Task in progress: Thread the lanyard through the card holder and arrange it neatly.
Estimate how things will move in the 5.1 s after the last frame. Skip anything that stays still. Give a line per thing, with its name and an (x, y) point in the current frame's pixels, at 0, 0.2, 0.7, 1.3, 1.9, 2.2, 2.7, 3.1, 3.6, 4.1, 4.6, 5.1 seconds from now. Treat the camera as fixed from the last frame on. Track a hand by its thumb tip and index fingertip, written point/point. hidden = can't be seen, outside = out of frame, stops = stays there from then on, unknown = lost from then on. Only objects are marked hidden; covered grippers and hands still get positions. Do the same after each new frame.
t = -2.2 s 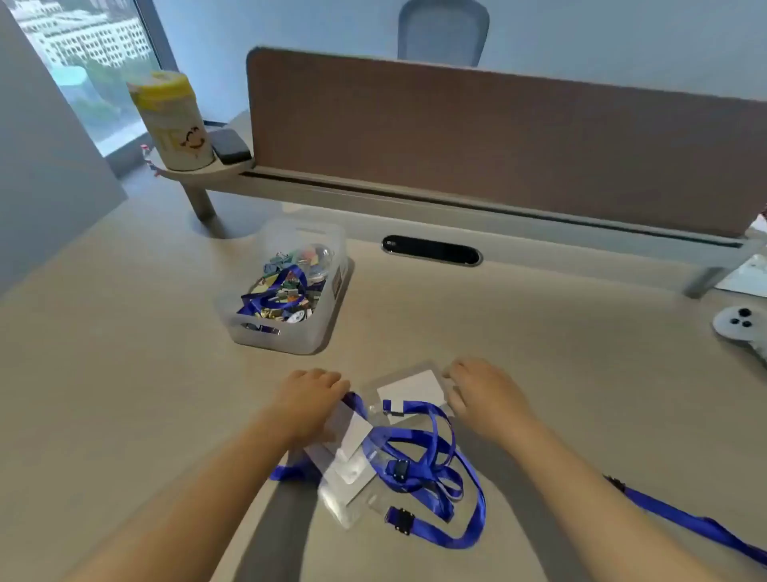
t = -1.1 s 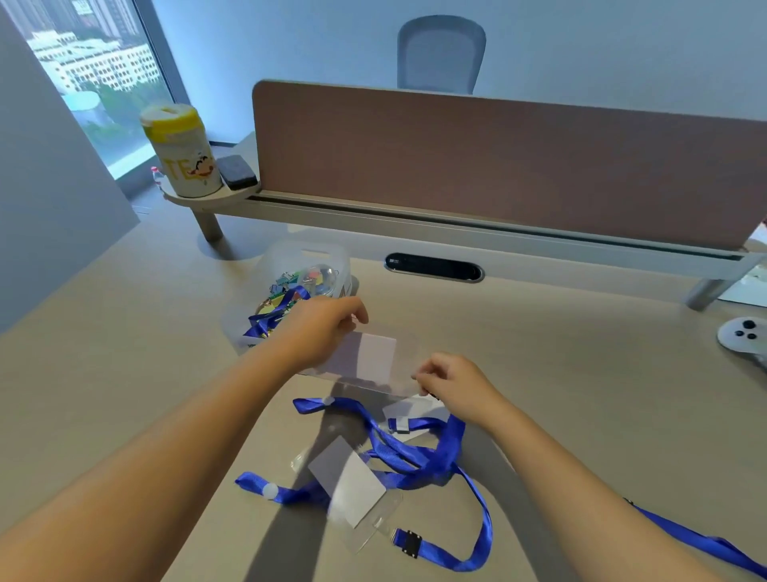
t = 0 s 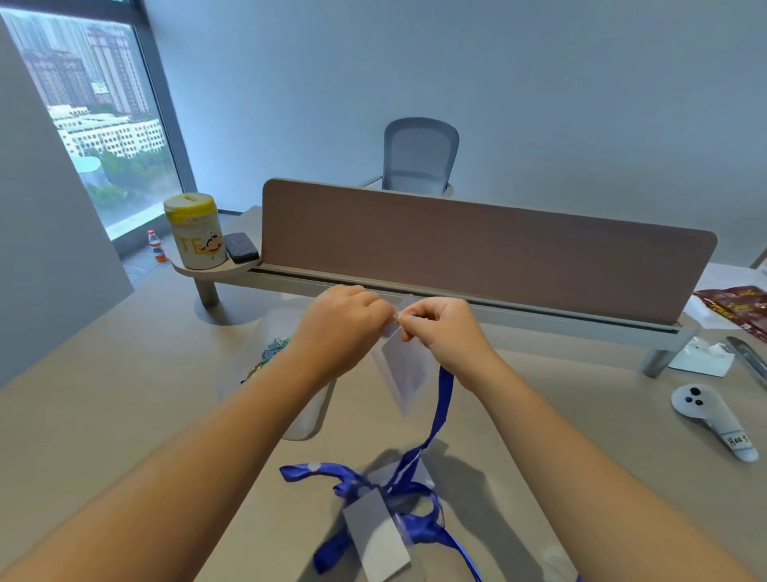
clear card holder with white card: (401, 366) (386, 314) (379, 285) (395, 292) (383, 323) (380, 318) (383, 298) (372, 265) (371, 341) (383, 418) (374, 421) (313, 385)
blue lanyard: (439, 414) (430, 401) (435, 360) (421, 363) (439, 381) (426, 375) (430, 367) (456, 366) (444, 374) (444, 385) (487, 433) (391, 382)
left hand: (377, 351)/(378, 333) (383, 318)/(373, 310) (385, 196)/(384, 199) (371, 217)/(382, 225) (382, 275)/(371, 280) (379, 245)/(385, 251) (391, 244)/(393, 231) (364, 264)/(359, 265) (362, 326)/(364, 333) (377, 401)/(379, 397) (366, 400)/(367, 398) (302, 365)/(309, 363)
right hand: (398, 311)/(396, 329) (396, 284)/(396, 306) (385, 214)/(387, 228) (378, 216)/(382, 227) (381, 263)/(388, 282) (385, 257)/(388, 277) (393, 240)/(383, 253) (399, 253)/(399, 273) (462, 270)/(447, 267) (429, 411)/(428, 409) (425, 423)/(431, 406) (380, 347)/(386, 349)

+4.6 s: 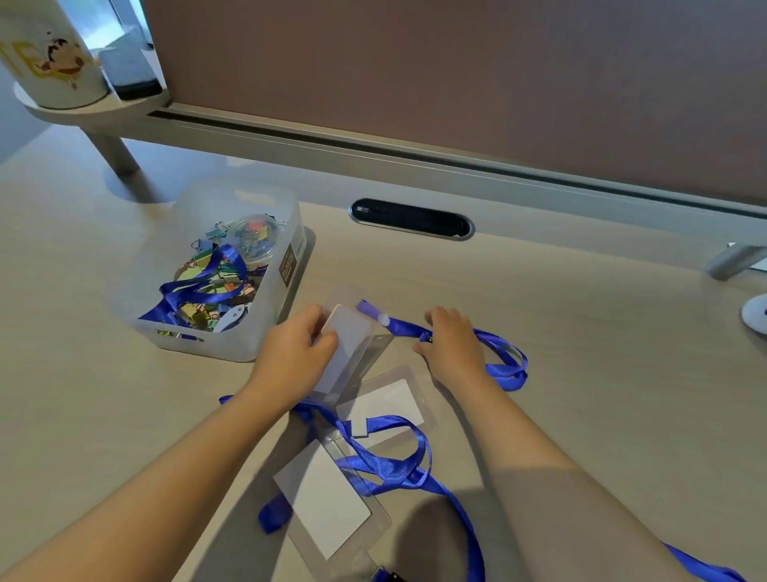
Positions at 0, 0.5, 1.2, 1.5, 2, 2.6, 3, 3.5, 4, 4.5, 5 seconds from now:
clear card holder with white card: (344, 346) (241, 304) (58, 282) (113, 258) (444, 362) (551, 447) (572, 416) (646, 287) (560, 196) (528, 249) (499, 190)
blue lanyard: (497, 354) (372, 296) (222, 283) (226, 285) (209, 291) stops
left hand: (331, 319)/(335, 314) (217, 274)/(233, 268) (11, 248)/(41, 245) (74, 225)/(105, 221) (436, 344)/(437, 351) (532, 441)/(526, 431) (561, 387)/(587, 357) (628, 196)/(654, 233) (562, 90)/(580, 71) (544, 171)/(562, 138) (459, 167)/(503, 107)
right hand: (417, 339)/(427, 316) (352, 241)/(359, 247) (206, 264)/(214, 260) (213, 271)/(226, 250) (536, 416)/(530, 394) (614, 518)/(599, 507) (693, 406)/(667, 385) outside/(760, 161) (700, 85)/(644, 79) (635, 112)/(597, 93) (518, 193)/(542, 227)

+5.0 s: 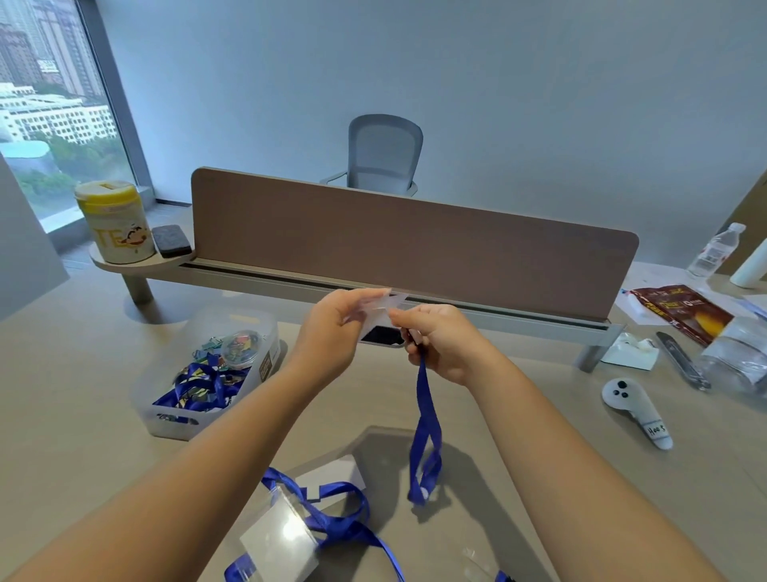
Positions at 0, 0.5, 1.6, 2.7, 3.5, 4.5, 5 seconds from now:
clear card holder with white card: (376, 312) (298, 293) (332, 407) (194, 579) (278, 423) (308, 389) (333, 368)
blue lanyard with clear clip: (425, 432) (402, 423) (312, 513) outside outside (421, 452) (461, 390)
left hand: (358, 302)/(378, 277) (333, 346)/(360, 319) (338, 375)/(345, 372) (227, 492)/(268, 552) (312, 389)/(313, 408) (330, 381)/(331, 393) (348, 365)/(350, 369)
right hand: (385, 313)/(392, 327) (376, 316)/(380, 334) (340, 380)/(333, 384) (247, 497)/(228, 526) (370, 426)/(328, 421) (478, 397)/(466, 398) (503, 364)/(502, 362)

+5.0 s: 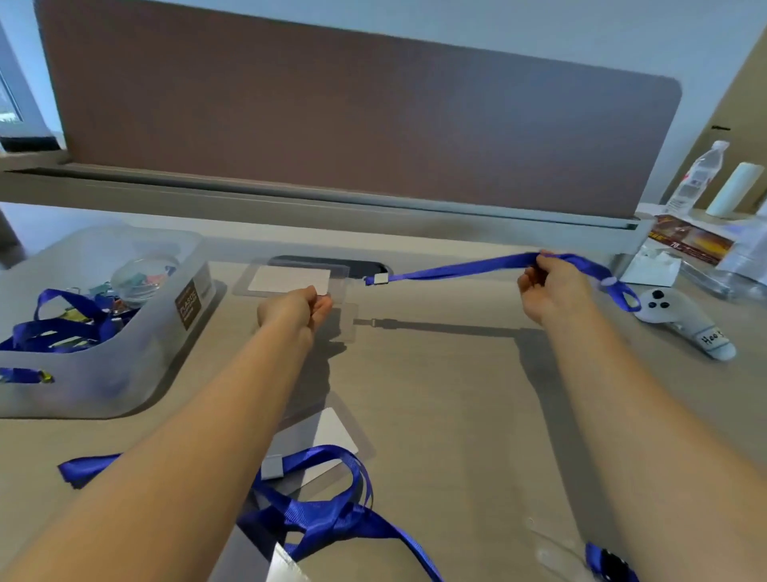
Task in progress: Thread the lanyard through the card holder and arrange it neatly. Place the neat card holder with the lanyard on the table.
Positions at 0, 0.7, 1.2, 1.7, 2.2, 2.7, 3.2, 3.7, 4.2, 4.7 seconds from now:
clear card holder with white card: (291, 281) (281, 326) (228, 367) stops
blue lanyard with clear clip: (503, 263) (464, 337) hidden hidden hidden hidden hidden hidden hidden hidden
clear card holder with white card: (314, 442) (314, 442) (314, 442) (314, 442) (314, 442) (328, 435) (308, 472) (276, 423) (231, 391) (256, 330)
blue lanyard with white buckle: (314, 486) (314, 486) (288, 493) (187, 502) (118, 455) (151, 439) (218, 518) (329, 440) (256, 465) (246, 500)
left hand: (315, 289)/(319, 295) (301, 319)/(290, 321) (225, 472)/(240, 425) (178, 458)/(179, 471) outside/(36, 324) (74, 442)/(64, 484) (201, 447)/(220, 381) (245, 381)/(260, 373) (217, 376)/(232, 339) (161, 322)/(201, 297)
right hand: (530, 265)/(533, 256) (484, 329)/(480, 324) (391, 433)/(390, 418) (329, 442)/(323, 412) (270, 511)/(271, 479) (271, 343)/(226, 347) (258, 412)/(245, 411) (372, 327)/(362, 294) (255, 368)/(274, 363) (253, 314)/(263, 334)

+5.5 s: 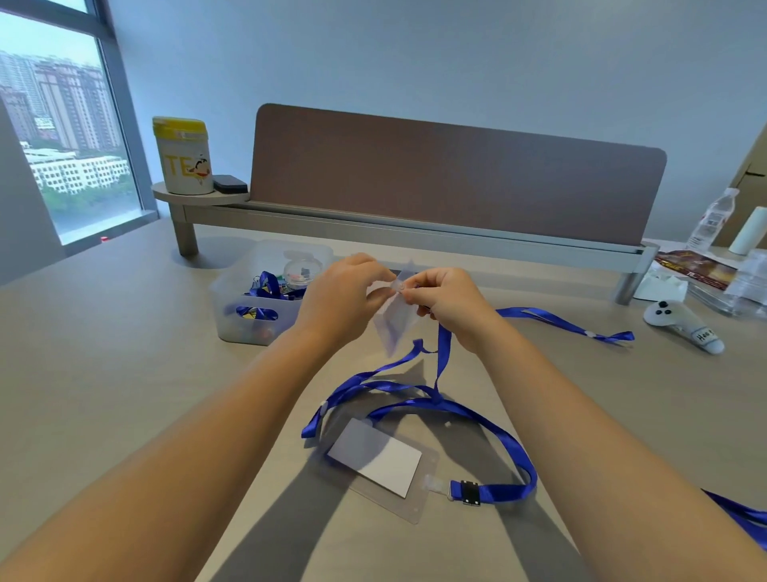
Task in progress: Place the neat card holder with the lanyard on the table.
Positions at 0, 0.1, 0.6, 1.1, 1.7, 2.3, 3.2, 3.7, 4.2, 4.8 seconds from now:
clear card holder with white card: (394, 318) (382, 321) (391, 329) (394, 325) (396, 290) (395, 261) (349, 300) (329, 311) (275, 292) (162, 257)
blue lanyard with white buckle: (407, 366) (408, 367) (411, 365) (418, 371) (420, 365) (435, 364) (406, 368) (378, 373) (375, 325) (271, 254)
left hand: (394, 276)/(393, 261) (393, 273)/(389, 259) (381, 316)/(372, 298) (386, 251)/(386, 257) (392, 297)/(390, 277) (376, 261)/(366, 253) (334, 296)/(331, 294) (316, 308)/(316, 308) (260, 284)/(264, 285) (149, 250)/(156, 246)
right hand: (400, 287)/(392, 291) (398, 285)/(390, 291) (401, 273)/(392, 285) (397, 263)/(388, 276) (410, 265)/(416, 274) (428, 255)/(428, 260) (409, 347)/(401, 342) (398, 362)/(396, 358) (371, 296)/(364, 298) (284, 214)/(282, 211)

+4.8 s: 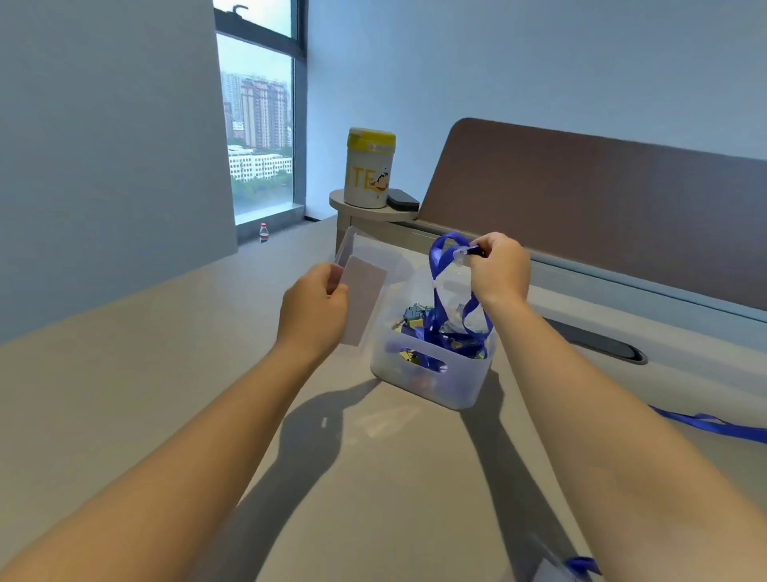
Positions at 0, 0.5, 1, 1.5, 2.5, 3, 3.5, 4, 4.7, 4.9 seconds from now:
clear card holder with white card: (362, 294) (398, 306) (725, 482) outside outside outside outside outside (742, 480) (728, 478)
blue lanyard with white buckle: (453, 294) (449, 329) stops
left hand: (339, 275)/(343, 269) (377, 288)/(378, 279) (697, 455)/(696, 461) outside outside outside outside outside (764, 545)/outside (763, 549)/outside
right hand: (477, 248)/(472, 243) (472, 277)/(465, 280) outside outside outside outside outside outside outside outside

